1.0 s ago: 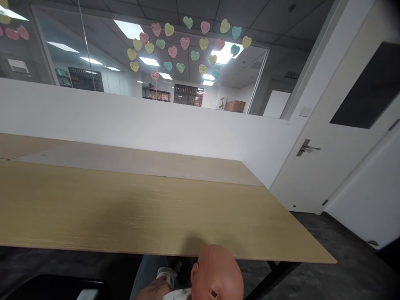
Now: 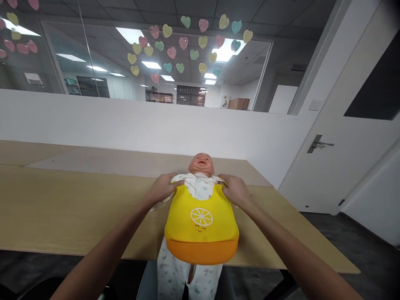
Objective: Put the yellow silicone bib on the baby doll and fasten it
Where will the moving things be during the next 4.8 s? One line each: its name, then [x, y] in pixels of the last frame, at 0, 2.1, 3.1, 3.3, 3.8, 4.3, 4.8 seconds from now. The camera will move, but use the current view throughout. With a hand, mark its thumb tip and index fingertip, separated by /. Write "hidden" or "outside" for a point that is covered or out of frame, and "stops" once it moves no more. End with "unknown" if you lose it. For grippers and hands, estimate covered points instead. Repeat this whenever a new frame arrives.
baby doll in white pajamas: [198, 225] [197, 208] [195, 191] stops
yellow silicone bib with orange pocket: [201, 225] [199, 209] [195, 203] [194, 204] [195, 197] [196, 194] [198, 194]
left hand: [184, 181]/[184, 181] [181, 182]/[180, 185] [179, 180]/[183, 177] [179, 182]/[183, 178] [187, 191]/[187, 187] [196, 201]/[199, 200] [202, 199]/[203, 198]
right hand: [222, 181]/[217, 180] [214, 181]/[212, 180] [217, 165]/[215, 165] unknown

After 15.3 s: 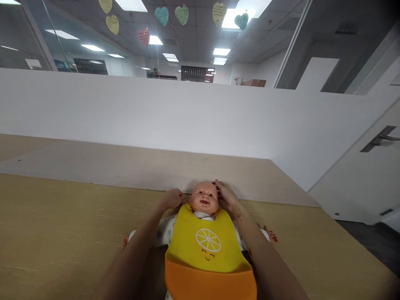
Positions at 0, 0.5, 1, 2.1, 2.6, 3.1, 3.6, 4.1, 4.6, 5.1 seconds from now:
baby doll in white pajamas: [207, 253] [205, 261] outside hidden hidden hidden hidden hidden hidden hidden
yellow silicone bib with orange pocket: [209, 254] [207, 246] [206, 277] hidden hidden hidden hidden hidden hidden hidden
left hand: [186, 200]/[180, 205] [198, 205]/[196, 208] [197, 225]/[195, 213] unknown
right hand: [214, 180]/[211, 185] [219, 202]/[215, 204] [229, 212]/[222, 201] unknown

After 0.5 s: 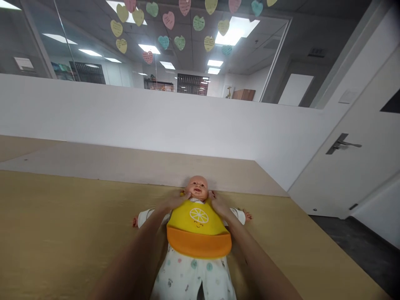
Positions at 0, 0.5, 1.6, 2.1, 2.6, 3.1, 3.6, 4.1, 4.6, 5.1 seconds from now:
baby doll in white pajamas: [197, 238] [195, 260] hidden hidden hidden outside hidden outside outside outside
yellow silicone bib with orange pocket: [199, 227] [197, 241] hidden outside outside outside hidden hidden outside outside
left hand: [192, 193]/[190, 198] [191, 202]/[189, 197] outside outside outside outside unknown

